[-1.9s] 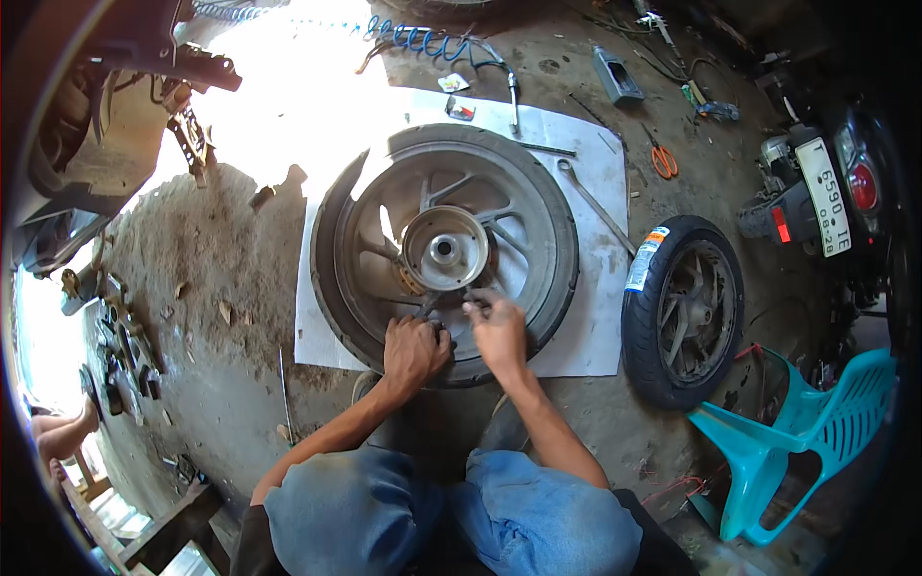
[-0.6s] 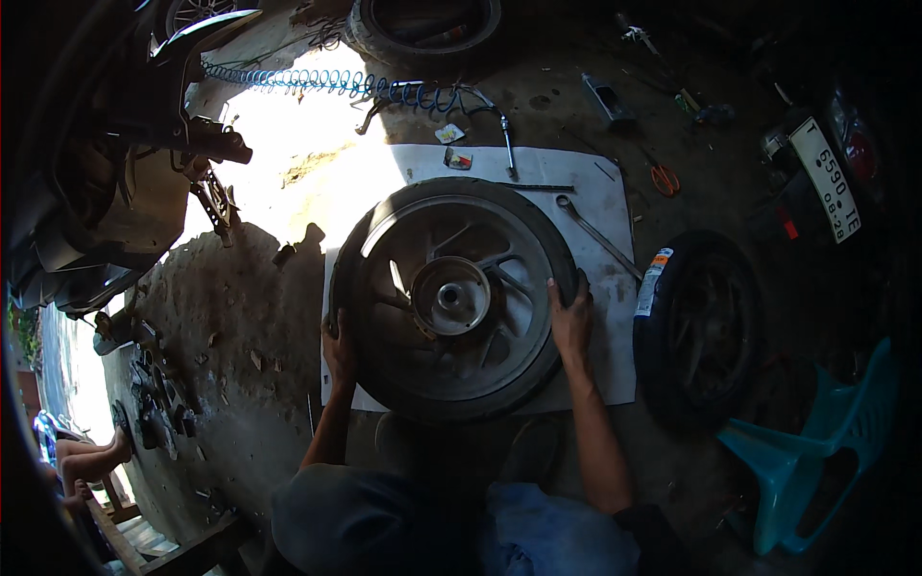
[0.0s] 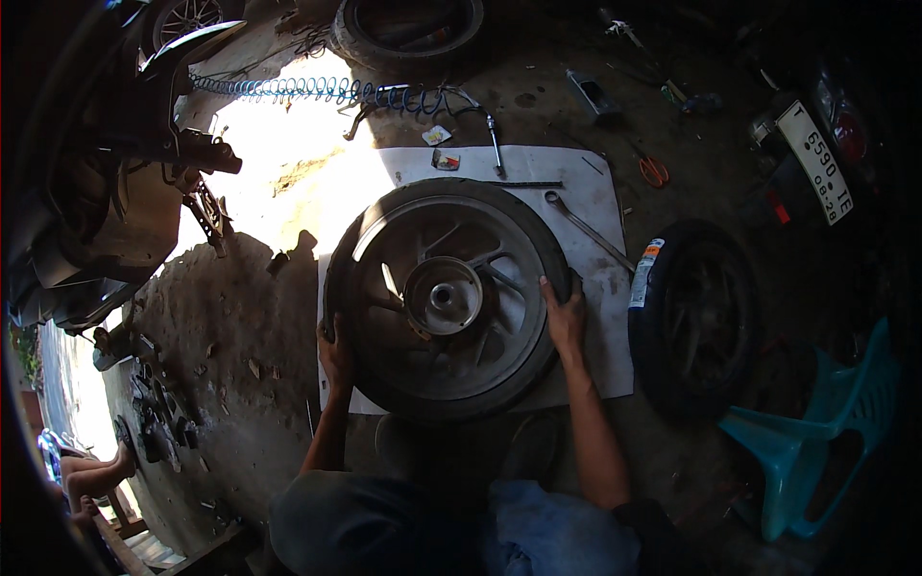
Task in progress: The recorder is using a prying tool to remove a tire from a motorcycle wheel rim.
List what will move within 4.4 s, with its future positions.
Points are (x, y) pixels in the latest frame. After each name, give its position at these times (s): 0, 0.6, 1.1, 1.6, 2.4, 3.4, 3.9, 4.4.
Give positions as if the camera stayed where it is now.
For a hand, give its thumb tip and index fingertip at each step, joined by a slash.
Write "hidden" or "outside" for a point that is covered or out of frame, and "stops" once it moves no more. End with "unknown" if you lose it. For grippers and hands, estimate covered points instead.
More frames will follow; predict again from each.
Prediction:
motorcycle wheel with worn tire: (447, 297) (446, 298) (447, 298) (449, 290) (443, 267) (430, 270) (444, 267) (438, 268)
flat steel tire lever: (575, 141) (575, 141) (575, 141) (575, 141) (582, 150) (704, 208) (572, 299) (553, 375)
left hand: (337, 315)/(331, 316) (338, 315)/(332, 316) (334, 343)/(349, 336) (337, 341)/(355, 329) (382, 319)/(384, 310) (389, 311)/(385, 305) (433, 326)/(424, 310) (492, 347)/(471, 318)
right hand: (543, 280)/(568, 271) (544, 279)/(568, 272) (548, 335)/(566, 327) (559, 314)/(575, 311) (605, 184)/(607, 156) (762, 173)/(759, 169) (566, 298)/(573, 309) (572, 388)/(575, 380)

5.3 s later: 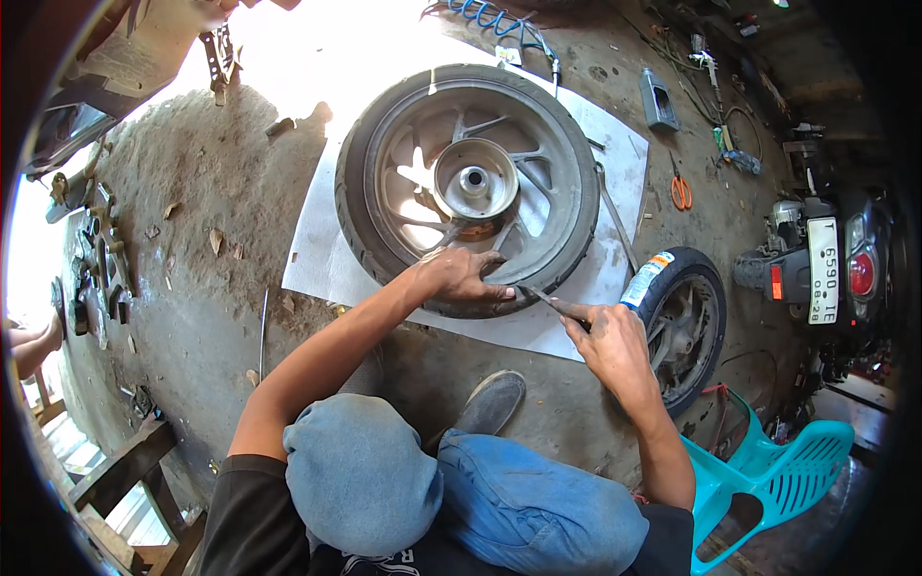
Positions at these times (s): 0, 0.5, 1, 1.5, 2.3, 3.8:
flat steel tire lever: (563, 307) (564, 290) (567, 294) (535, 326) (534, 328) (530, 322)
right hand: (569, 322)/(566, 306) (566, 311)/(564, 299) (558, 329)/(552, 309) (527, 362)/(531, 335) (536, 347)/(538, 346) (532, 348)/(533, 338)

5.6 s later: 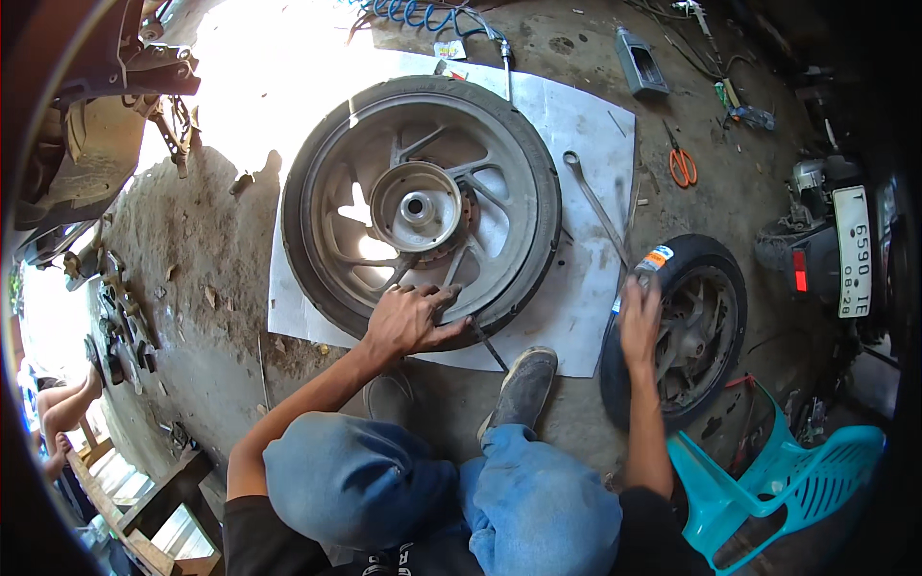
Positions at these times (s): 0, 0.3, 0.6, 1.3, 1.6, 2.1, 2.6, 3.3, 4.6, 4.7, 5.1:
flat steel tire lever: (643, 278) (548, 340) (541, 345) (535, 334) (535, 338) (527, 335) (528, 323) (525, 336) (531, 332) (534, 330) (515, 307)
left hand: (465, 327)/(452, 294) (461, 321)/(451, 280) (481, 315)/(468, 271) (492, 329)/(462, 298) (496, 329)/(464, 297) (488, 332)/(460, 294) (494, 332)/(468, 298) (494, 323)/(462, 282) (515, 302)/(471, 276) (517, 298)/(473, 272) (515, 296)/(474, 259)
right hand: (631, 281)/(632, 275) (571, 371)/(569, 353) (562, 366)/(557, 349) (545, 366)/(537, 337) (541, 367)/(535, 345) (536, 371)/(528, 347) (541, 357)/(535, 339) (531, 355)/(533, 349) (543, 350)/(543, 336) (543, 345)/(547, 334) (529, 326)/(532, 309)

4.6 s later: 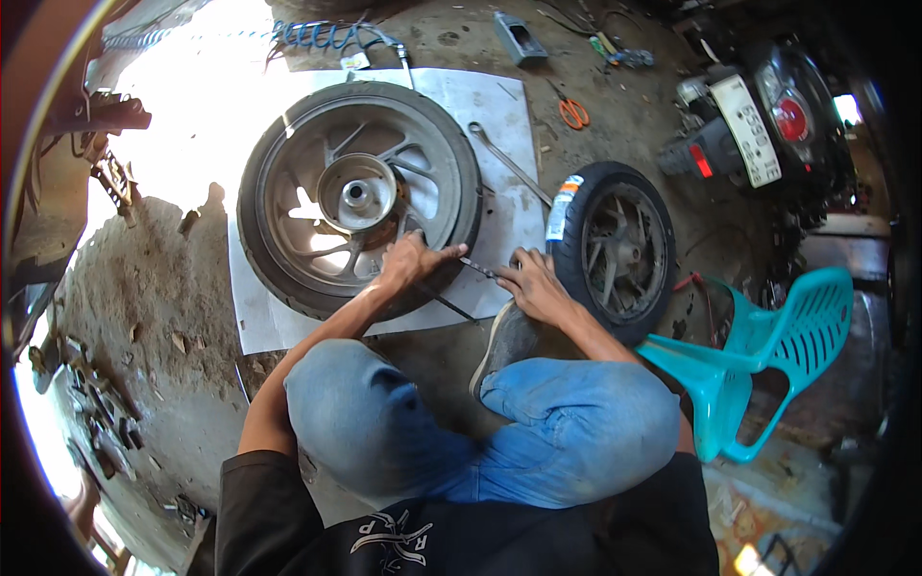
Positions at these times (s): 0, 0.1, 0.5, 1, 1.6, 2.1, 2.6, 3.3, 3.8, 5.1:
flat steel tire lever: (451, 305) (451, 305) (451, 305) (438, 312) (514, 238) (502, 253) (500, 261) (500, 259) (482, 231) (505, 241)
flat steel tire lever: (487, 271) (489, 269) (466, 256) (482, 276) stops
left hand: (465, 251)/(418, 247) (465, 247)/(418, 243) (463, 245)/(417, 231) (457, 256)/(411, 243) (446, 274)/(410, 258) (451, 284)/(416, 252) (466, 266)/(427, 226) (465, 271)/(427, 237) (452, 271)/(429, 235) (472, 255)/(429, 231)
right hand: (502, 286)/(499, 275) (501, 283)/(501, 273) (483, 271)/(481, 257) (443, 329)/(455, 320) (547, 257)/(532, 241) (522, 267)/(508, 253) (516, 266)/(505, 259) (514, 274)/(501, 256) (502, 246)/(496, 241) (522, 246)/(516, 241)

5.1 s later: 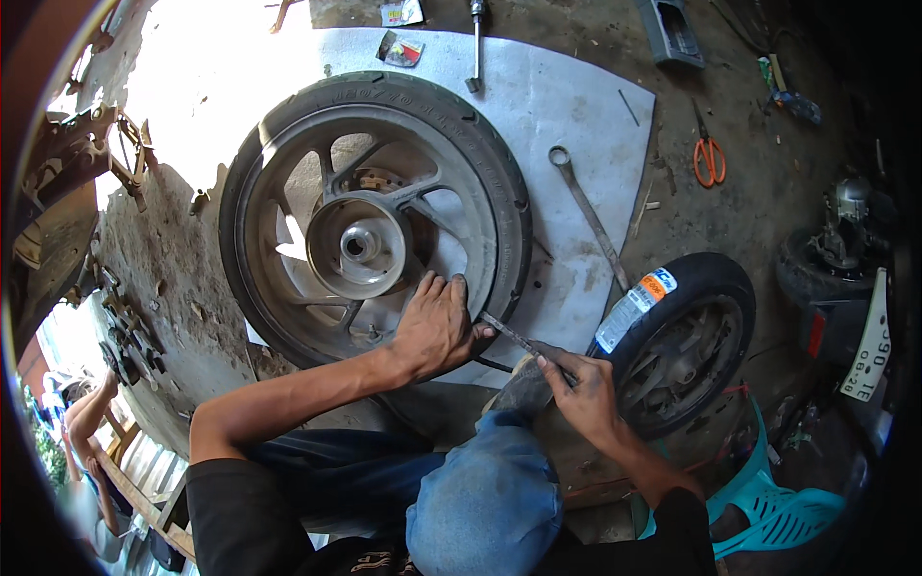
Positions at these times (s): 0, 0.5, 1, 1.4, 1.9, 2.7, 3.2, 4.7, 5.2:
flat steel tire lever: (529, 347) (522, 348) (501, 331) (530, 328) (532, 330) (526, 317) (556, 335) (516, 338) (516, 338)
flat steel tire lever: (494, 364) (494, 364) (494, 364) (494, 364) (494, 364) (494, 364) (486, 331) (545, 362) (538, 329)
left hand: (491, 334)/(455, 279) (489, 332)/(459, 284) (495, 318)/(465, 274) (488, 324)/(454, 276) (490, 321)/(454, 282) (510, 307)/(455, 249) (513, 312)/(476, 268) (475, 328)/(436, 284) (478, 324)/(444, 283)
right hand: (546, 362)/(543, 348) (536, 366)/(534, 345) (516, 340)/(526, 346) (542, 339)/(551, 327) (542, 337)/(544, 328) (509, 382)/(520, 366) (509, 364)/(509, 359) (576, 377)/(573, 362) (563, 347)/(562, 333)

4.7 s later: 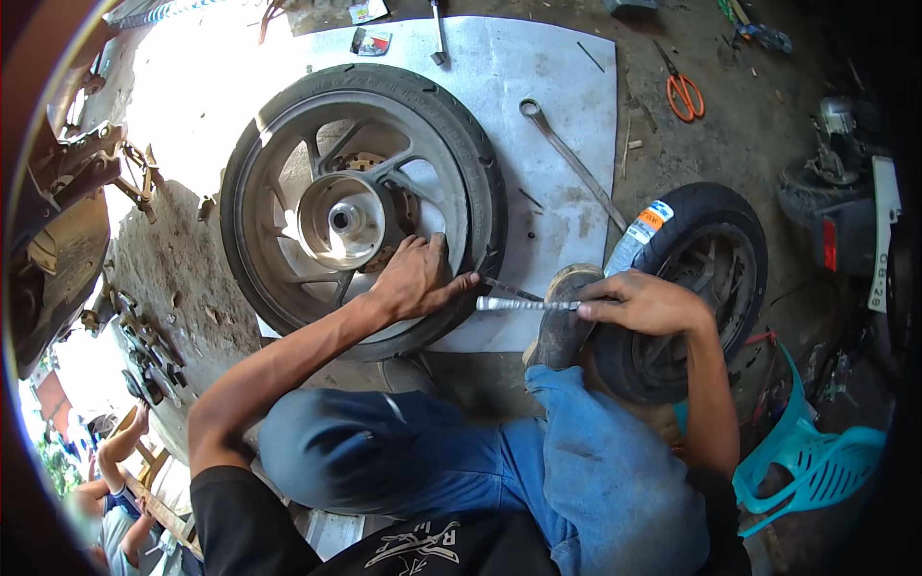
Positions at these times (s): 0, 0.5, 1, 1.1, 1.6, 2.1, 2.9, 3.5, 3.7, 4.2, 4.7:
flat steel tire lever: (549, 305) (538, 272) (530, 256) (528, 257) (495, 263) (527, 207) (511, 230) (530, 191) (529, 191) (532, 191) hidden
left hand: (475, 283)/(434, 249) (478, 279)/(441, 246) (483, 274)/(445, 240) (486, 274)/(447, 240) (484, 276)/(447, 238) (496, 245)/(449, 217) (500, 245)/(458, 232) (496, 233)/(431, 214) (497, 225)/(425, 199) (506, 220)/(455, 205) (502, 232)/(456, 210)
right hand: (582, 312)/(580, 304) (565, 286)/(564, 276) (557, 266)/(538, 248) (557, 269)/(537, 250) (518, 277)/(513, 259) (553, 215)/(552, 197) (540, 248)/(526, 227) (554, 193)/(563, 184) (553, 201)/(556, 190) (558, 194)/(555, 184) (471, 209)/(473, 206)

